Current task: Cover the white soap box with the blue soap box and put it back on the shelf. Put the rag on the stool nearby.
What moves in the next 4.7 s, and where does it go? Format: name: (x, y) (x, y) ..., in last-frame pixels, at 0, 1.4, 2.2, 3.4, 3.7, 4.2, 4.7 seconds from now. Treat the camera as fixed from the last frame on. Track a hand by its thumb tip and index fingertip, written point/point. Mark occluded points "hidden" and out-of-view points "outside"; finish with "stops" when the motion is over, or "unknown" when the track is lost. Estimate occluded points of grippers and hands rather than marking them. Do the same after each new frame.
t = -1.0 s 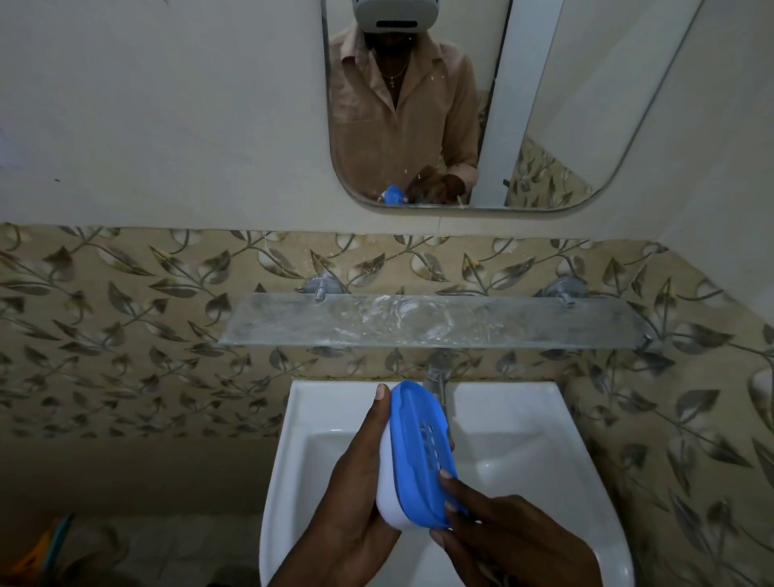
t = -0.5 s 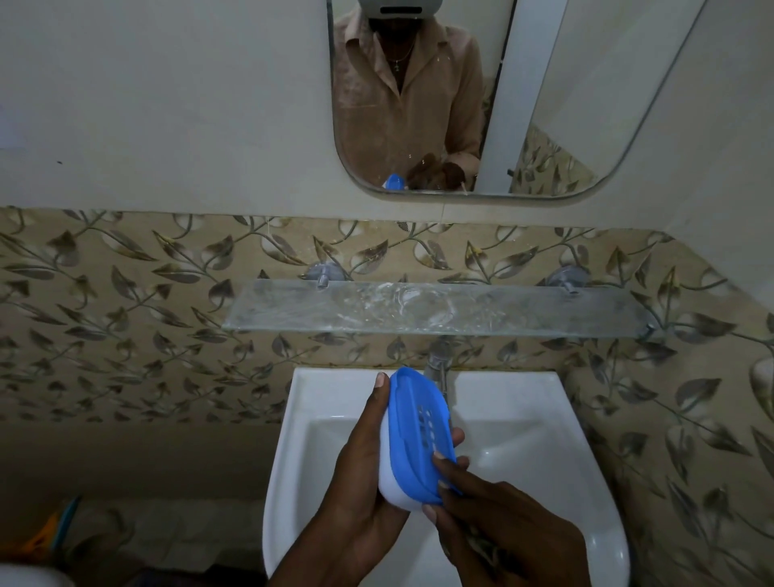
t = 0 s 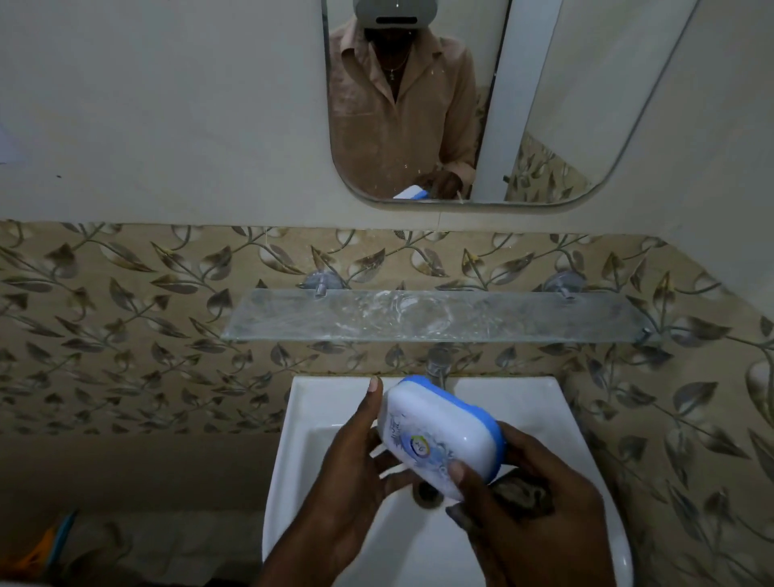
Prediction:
blue and white soap box: (439, 437) (445, 296) (438, 296) (438, 296) (438, 296) hidden hidden
checkered rag: (515, 496) (518, 359) (506, 404) outside outside outside outside
left hand: (388, 389)/(418, 402) (450, 305)/(416, 280) (487, 403)/(486, 404) (320, 489)/(322, 474) outside outside outside
right hand: (440, 486)/(466, 431) (465, 313)/(478, 288) (530, 352)/(499, 352) (338, 563)/(317, 515) outside outside outside

